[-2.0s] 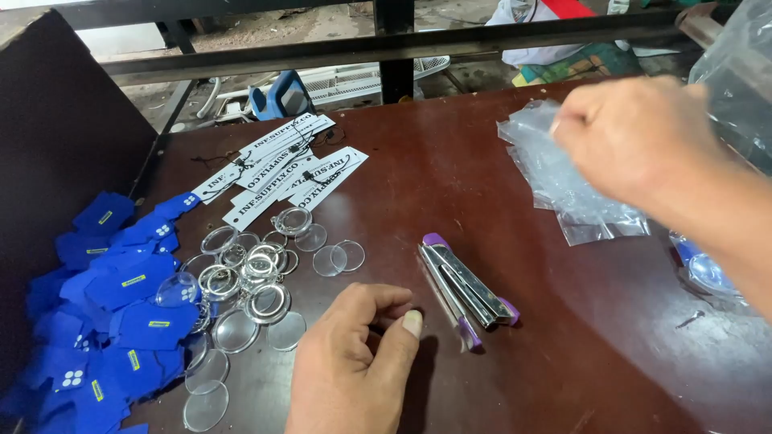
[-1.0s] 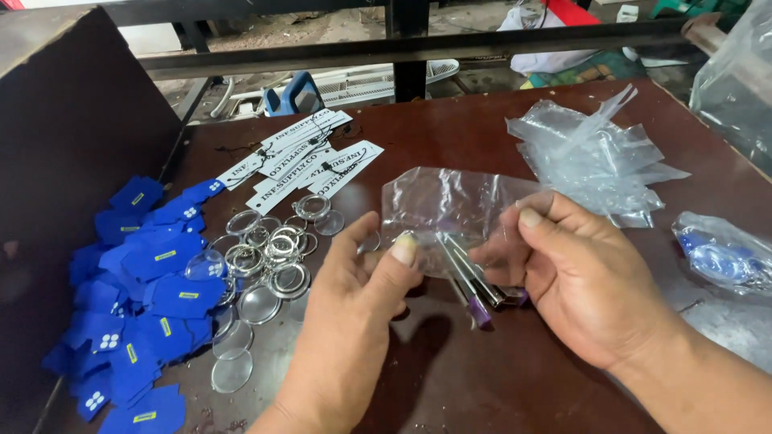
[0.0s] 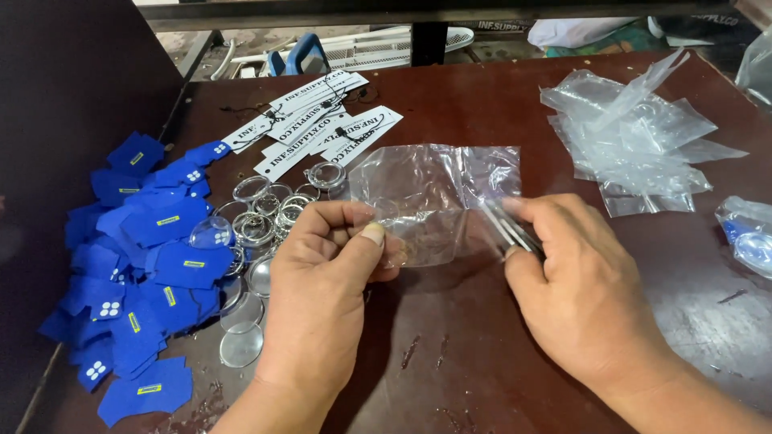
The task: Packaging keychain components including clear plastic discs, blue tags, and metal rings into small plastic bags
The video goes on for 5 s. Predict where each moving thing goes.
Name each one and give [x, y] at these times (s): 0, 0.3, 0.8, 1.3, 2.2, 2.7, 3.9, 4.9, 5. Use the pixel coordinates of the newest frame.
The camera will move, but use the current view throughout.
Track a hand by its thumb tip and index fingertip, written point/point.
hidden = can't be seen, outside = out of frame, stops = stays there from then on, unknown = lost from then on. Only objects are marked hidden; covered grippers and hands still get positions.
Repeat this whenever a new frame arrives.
small clear plastic bag: [434, 205] [402, 197] [419, 205] [440, 236] [434, 251] [405, 251] [406, 269] [428, 245] [413, 268]
metal stapler with purple ends: [516, 234] [543, 222] stops
left hand: [373, 226]/[369, 219] [358, 232]/[345, 222] [356, 230]/[344, 211] [393, 258]/[391, 238] [365, 267]/[368, 257] [339, 269]/[345, 248] [329, 246]/[331, 291] [428, 329]/[423, 238] [429, 288]/[434, 251]
right hand: [527, 252]/[511, 211] [540, 253]/[546, 202] [499, 268]/[497, 269] [502, 248]/[521, 183] [500, 261]/[515, 195] [477, 247]/[485, 187] [480, 245]/[484, 261] [489, 237]/[476, 257] [489, 244]/[471, 267]

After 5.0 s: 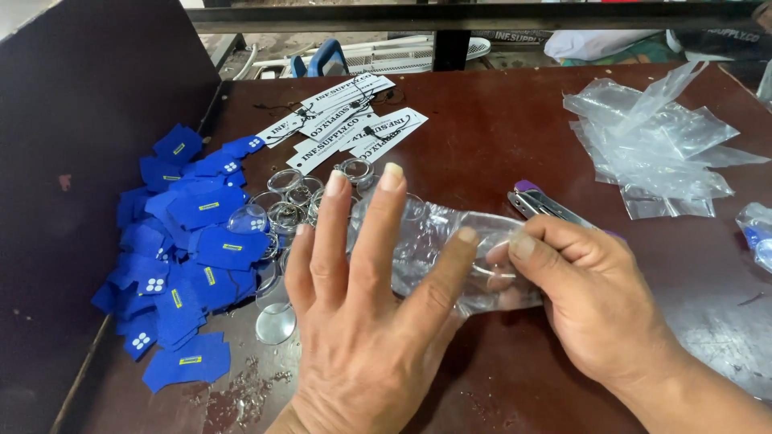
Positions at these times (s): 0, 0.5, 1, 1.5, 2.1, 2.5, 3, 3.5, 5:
small clear plastic bag: [440, 256] [443, 265] [446, 285] [474, 252] [435, 275] [444, 294] [442, 304] [443, 309] [458, 225]
left hand: [460, 270]/[466, 235] [428, 276]/[427, 284] [425, 283]/[438, 256] [484, 258]/[448, 238] [425, 247]/[415, 282] [431, 263]/[415, 293] [437, 271]/[420, 292] [439, 274]/[420, 293] [417, 259]/[368, 196]
right hand: [511, 238]/[493, 260] [586, 247]/[486, 203] [480, 282]/[473, 278] [496, 258]/[481, 244] [486, 271]/[486, 256] [493, 264]/[487, 251] [479, 281]/[466, 265] [471, 286]/[460, 263] [504, 256]/[494, 238]

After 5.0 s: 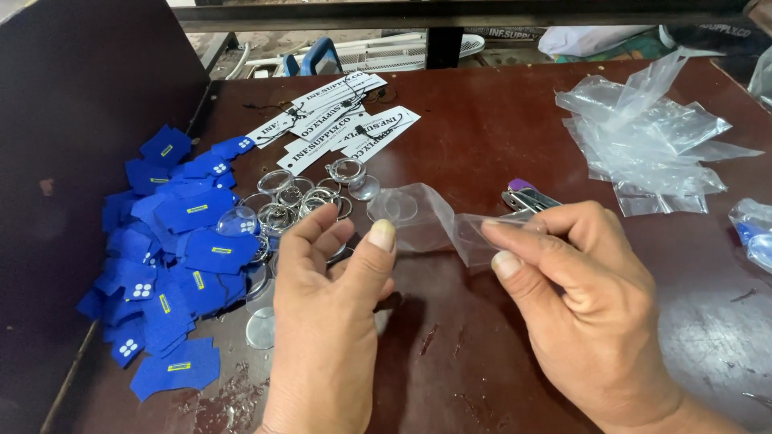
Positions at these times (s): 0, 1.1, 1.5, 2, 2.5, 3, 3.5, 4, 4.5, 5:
small clear plastic bag: [449, 227] [452, 268] [452, 255] [459, 274] [417, 235] [463, 283] [469, 308] [439, 277] [442, 272] [353, 287]
left hand: [408, 261]/[358, 198] [444, 268]/[414, 274] [442, 263]/[416, 276] [437, 261]/[452, 231] [475, 281]/[487, 250] [439, 293]/[475, 225] [433, 308]/[445, 272] [462, 310]/[427, 227] [496, 323]/[439, 297] [388, 257]/[377, 220]
right hand: [496, 257]/[485, 239] [484, 269]/[476, 265] [487, 279]/[467, 264] [449, 344]/[434, 278] [443, 361]/[426, 312] [437, 372]/[431, 339] [443, 342]/[434, 318] [472, 301]/[496, 214] [482, 302]/[480, 248] [464, 295]/[455, 236]

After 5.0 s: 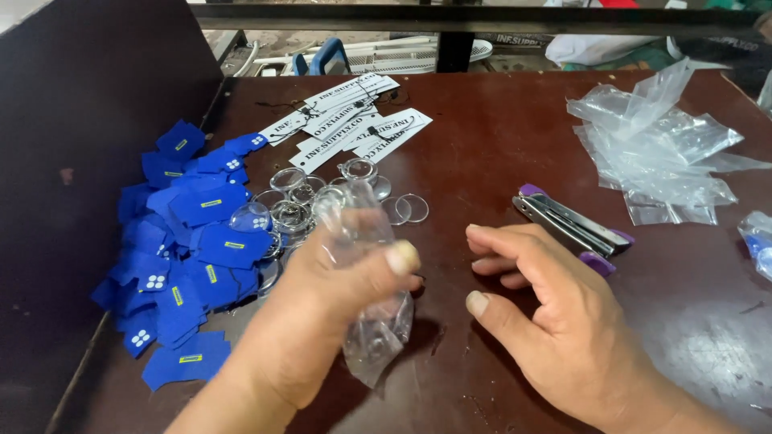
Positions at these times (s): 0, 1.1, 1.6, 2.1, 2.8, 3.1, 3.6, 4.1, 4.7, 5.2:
small clear plastic bag: [368, 283] [332, 301] [341, 309] [336, 301] [350, 300] [351, 300] [354, 306] [369, 305] stops
clear plastic disc: [411, 209] [397, 211] [408, 227] [417, 227] [429, 187] [388, 197] [419, 233] [441, 214] [443, 219] [451, 229]
left hand: [406, 255]/[392, 219] [388, 312]/[371, 260] [393, 328]/[373, 268] [392, 321]/[374, 271] [396, 271]/[381, 248] [405, 280]/[389, 269] [412, 282]/[392, 275] [429, 288]/[444, 220] [428, 282]/[419, 276] [422, 264]/[414, 271]
right hand: [477, 296]/[471, 236] [407, 223]/[404, 194] [410, 229]/[412, 223] [419, 236]/[434, 221] [437, 195]/[442, 178] [417, 196]/[411, 187] [436, 224]/[428, 223] [454, 217]/[453, 202] [458, 217]/[450, 210] [461, 217]/[454, 221]

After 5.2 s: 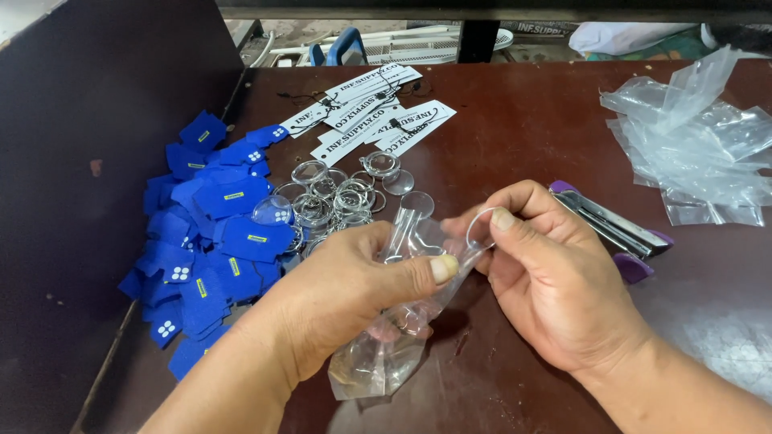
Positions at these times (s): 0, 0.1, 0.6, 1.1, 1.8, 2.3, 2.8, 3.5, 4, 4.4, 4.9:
small clear plastic bag: [401, 307] [401, 308] [403, 333] [432, 282] [425, 275] [435, 289] [427, 311] [435, 275] [425, 284] [420, 319] [417, 308]
clear plastic disc: [487, 229] [482, 232] [475, 228] [468, 224] [473, 240] [469, 253] [449, 281] [474, 257] [461, 247] [457, 278] [435, 293]
left hand: [454, 264]/[443, 271] [456, 265]/[434, 276] [458, 275]/[436, 284] [429, 279]/[428, 284] [431, 269]/[417, 272] [432, 289]/[434, 279] [427, 280]/[429, 278] [431, 288]/[426, 276] [420, 261]/[426, 266] [407, 258]/[413, 283] [399, 255]/[403, 279]
right hand: [492, 215]/[486, 220] [487, 217]/[482, 219] [447, 249]/[446, 256] [473, 211]/[469, 210] [487, 242]/[485, 223] [477, 242]/[471, 235] [460, 287]/[425, 265] [461, 224]/[441, 222] [455, 245]/[453, 198] [462, 241]/[442, 232] [480, 231]/[461, 198]

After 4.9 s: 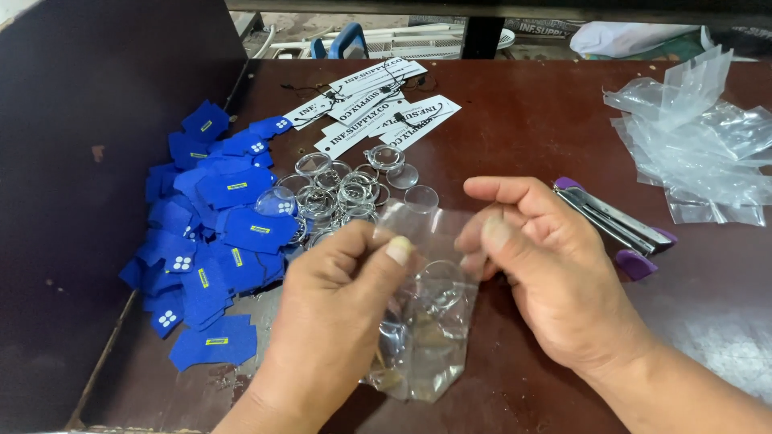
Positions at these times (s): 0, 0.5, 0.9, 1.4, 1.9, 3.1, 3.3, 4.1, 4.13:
small clear plastic bag: [422, 299] [412, 267] [438, 233] [434, 264] [427, 273] [432, 272] [425, 255] [241, 249] [242, 252]
clear plastic disc: [440, 285] [433, 318] [442, 288] [456, 310] [460, 324] [449, 321] [434, 305] [302, 286] [303, 287]
left hand: [405, 245]/[408, 269] [374, 220]/[391, 224] [404, 245]/[405, 260] [408, 243]/[418, 250] [422, 252]/[405, 281] [409, 260]/[417, 258] [401, 250]/[396, 271] [233, 226]/[234, 252] [233, 227]/[235, 254]
right hand: [488, 223]/[467, 191] [475, 240]/[435, 240] [460, 247]/[455, 235] [455, 245]/[450, 256] [450, 250]/[463, 264] [486, 219]/[454, 232] [483, 220]/[453, 232] [412, 291]/[398, 263] [411, 289]/[396, 258]

